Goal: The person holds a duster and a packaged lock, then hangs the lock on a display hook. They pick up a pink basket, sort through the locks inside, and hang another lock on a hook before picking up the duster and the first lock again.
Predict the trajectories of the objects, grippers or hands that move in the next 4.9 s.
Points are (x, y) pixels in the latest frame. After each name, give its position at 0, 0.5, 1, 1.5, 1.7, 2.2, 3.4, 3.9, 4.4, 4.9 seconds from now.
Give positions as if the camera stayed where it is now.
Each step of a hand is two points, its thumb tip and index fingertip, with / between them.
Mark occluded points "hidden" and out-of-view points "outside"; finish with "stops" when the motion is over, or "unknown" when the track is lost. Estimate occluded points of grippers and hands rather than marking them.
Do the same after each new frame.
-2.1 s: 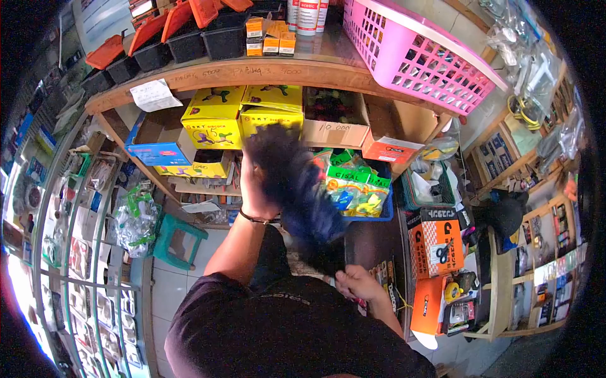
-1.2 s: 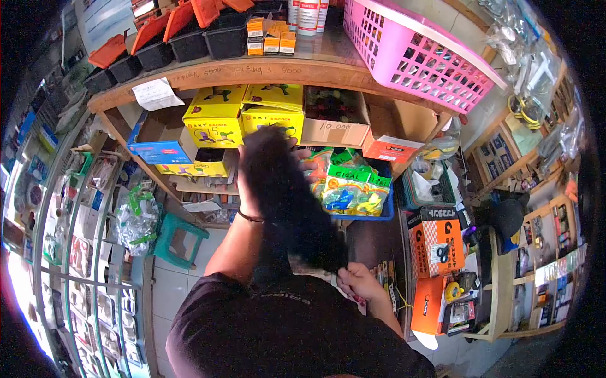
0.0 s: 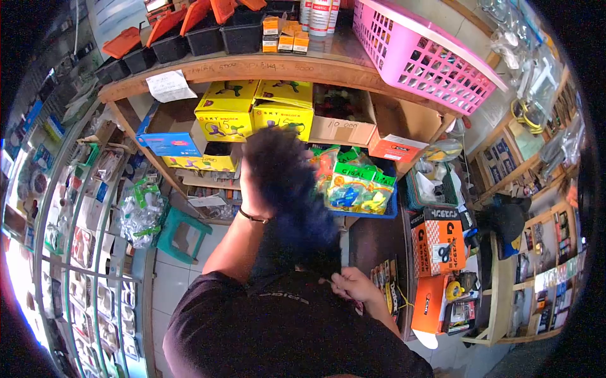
black and blue feather duster: (295, 198) (299, 195) (309, 192) (316, 185) (304, 190) (285, 208) (323, 188) (298, 200) (282, 207) (289, 199)
padlock in orange card packaging: hidden (259, 171) (270, 169) (277, 159) (260, 138) (285, 146) (287, 162) (287, 155) (286, 148) (288, 142)
left hand: (257, 147)/(287, 136) (249, 144)/(289, 135) (251, 144)/(283, 133) (257, 137)/(290, 124) (259, 136)/(297, 125) (264, 143)/(306, 138) (262, 145)/(294, 133) (264, 141)/(302, 130) (268, 137)/(301, 133) (262, 136)/(298, 127)
right hand: (331, 276)/(335, 287) (333, 270)/(340, 285) (338, 267)/(341, 278) (343, 261)/(344, 273) (345, 259)/(348, 271) (341, 266)/(347, 277) (346, 259)/(348, 272) (343, 263)/(345, 277) (338, 265)/(341, 275) (337, 257)/(341, 269)

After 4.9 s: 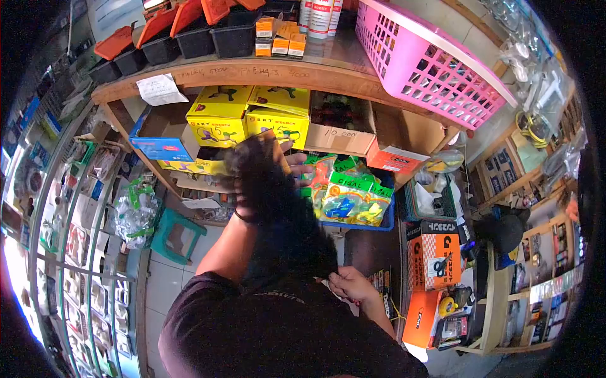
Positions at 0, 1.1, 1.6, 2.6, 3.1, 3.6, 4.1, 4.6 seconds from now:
black and blue feather duster: (280, 213) (255, 229) (236, 207) (154, 191) (168, 213) (168, 223) (173, 213) (181, 196)
padlock in orange card packaging: (278, 156) (255, 171) (185, 183) (99, 201) (115, 178) (112, 189) (114, 177) (121, 193)
left hand: (251, 149)/(290, 140) (239, 154)/(271, 150) (177, 155)/(212, 140) (86, 197)/(97, 173) (108, 181)/(119, 166) (106, 187)/(111, 173) (111, 184)/(120, 170) (112, 185)/(123, 164)
right hand: (327, 274)/(331, 286) (312, 279)/(319, 290) (282, 272)/(279, 281) (179, 247)/(183, 260) (194, 262)/(205, 275) (198, 270)/(214, 281) (199, 271)/(209, 285) (204, 263)/(213, 278)

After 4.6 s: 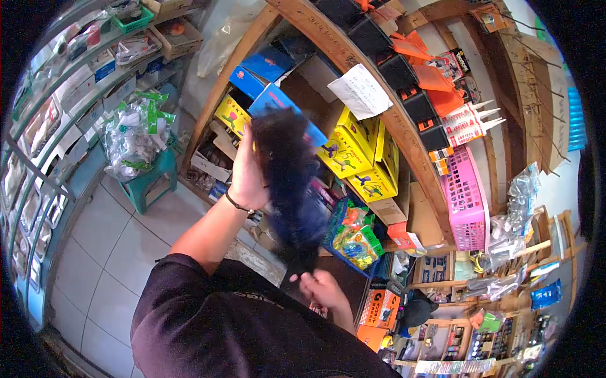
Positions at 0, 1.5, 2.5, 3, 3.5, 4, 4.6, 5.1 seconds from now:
black and blue feather duster: (292, 191) (305, 201) (293, 200) (286, 201) (284, 202) (275, 210) (301, 204) (305, 206)
padlock in orange card packaging: (257, 151) (277, 165) (275, 155) (285, 157) (293, 160) (300, 162) (276, 159) (290, 167)
left hand: (247, 126)/(294, 125) (265, 133)/(306, 133) (264, 137)/(313, 141) (271, 138)/(305, 141) (277, 138)/(321, 149) (282, 143)/(315, 150) (276, 138)/(311, 141) (290, 155)/(329, 156)
right hand: (304, 273)/(300, 287) (314, 279)/(302, 284) (310, 283)/(301, 289) (312, 279)/(311, 294) (309, 284)/(309, 297) (306, 287)/(307, 301) (307, 280)/(302, 291) (325, 278)/(317, 286)

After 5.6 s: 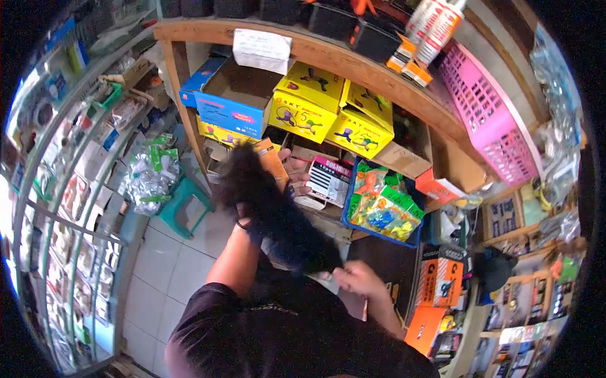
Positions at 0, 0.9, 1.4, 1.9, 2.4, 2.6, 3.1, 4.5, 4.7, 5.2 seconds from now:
black and blue feather duster: (273, 215) (347, 179) (358, 185) (331, 185) (318, 199) (328, 200) (337, 196) (359, 186) (344, 191) (332, 195)
padlock in orange card packaging: (272, 164) (341, 151) (370, 156) (365, 148) (360, 141) (377, 149) (386, 149) (368, 162) (372, 160) (383, 156)
left hand: (250, 159)/(285, 153) (325, 119)/(363, 114) (370, 129)/(404, 134) (366, 130)/(387, 137) (347, 126)/(376, 135) (357, 129)/(387, 134) (371, 137)/(396, 142) (366, 128)/(389, 129) (377, 142)/(407, 155) (370, 134)/(391, 143)
right hand: (335, 271)/(330, 278) (355, 265)/(349, 272) (365, 265)/(360, 277) (356, 266)/(352, 274) (358, 270)/(352, 278) (354, 280)/(353, 286) (357, 280)/(354, 287) (360, 269)/(347, 276) (362, 274)/(351, 280) (358, 275)/(347, 282)

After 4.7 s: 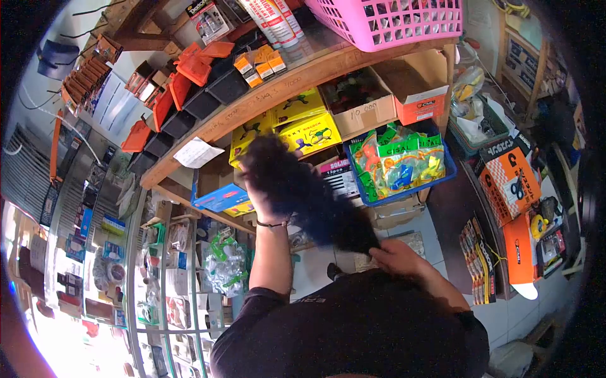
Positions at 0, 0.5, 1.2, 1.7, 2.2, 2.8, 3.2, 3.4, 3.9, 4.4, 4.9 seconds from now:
black and blue feather duster: (305, 197) (301, 205) (326, 174) (322, 176) (319, 170) (317, 180) (308, 212) (315, 205) (339, 174) (283, 180) (256, 209)
padlock in orange card packaging: (275, 170) (283, 159) (275, 168) (276, 171) (265, 164) (271, 174) (293, 164) (285, 197) (288, 163) (222, 173) (216, 183)
left hand: (252, 164)/(290, 143) (251, 161)/(285, 142) (251, 151)/(279, 129) (243, 155)/(272, 131) (236, 150)/(262, 126) (241, 158)/(270, 133) (258, 163)/(282, 147) (252, 169)/(277, 147) (259, 145)/(295, 125) (202, 164)/(221, 143) (188, 191)/(201, 174)
right hand: (370, 251)/(373, 260) (370, 254)/(373, 263) (372, 246)/(373, 255) (373, 242)/(372, 252) (370, 236)/(368, 243) (364, 247)/(363, 256) (369, 257)/(366, 266) (369, 262)/(368, 273) (370, 254)/(373, 267) (313, 246)/(310, 257) (287, 256)/(289, 267)

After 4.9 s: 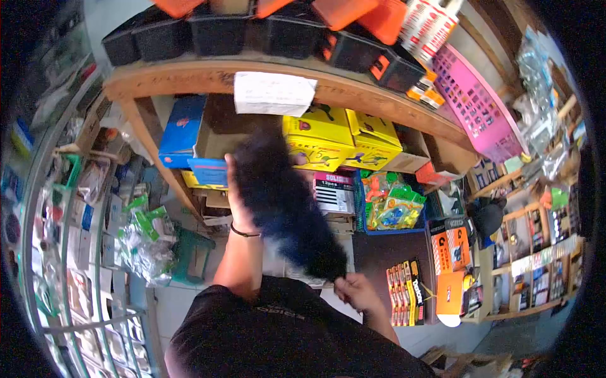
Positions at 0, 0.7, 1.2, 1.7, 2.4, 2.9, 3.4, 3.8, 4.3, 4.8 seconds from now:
black and blue feather duster: (286, 208) (284, 221) (279, 219) (282, 224) (307, 206) (307, 207) (298, 207) (299, 210) (286, 219) (281, 225)
padlock in orange card packaging: (316, 170) (274, 176) (267, 181) (262, 189) (245, 206) (246, 207) (237, 204) (232, 199) (260, 189) (265, 184)
left hand: (233, 150)/(283, 136) (233, 164)/(284, 152) (229, 172)/(273, 154) (223, 173)/(271, 157) (222, 176)/(268, 157) (214, 179)/(264, 153) (201, 180)/(244, 151) (216, 176)/(259, 153) (224, 175)/(268, 166) (228, 170)/(271, 155)
right hand: (335, 280)/(330, 290) (334, 288)/(331, 296) (334, 286)/(337, 296) (340, 291)/(338, 300) (344, 285)/(345, 297) (336, 291)/(340, 303) (328, 286)/(325, 296) (338, 285)/(338, 296) (332, 289)/(331, 297) (330, 285)/(333, 298)

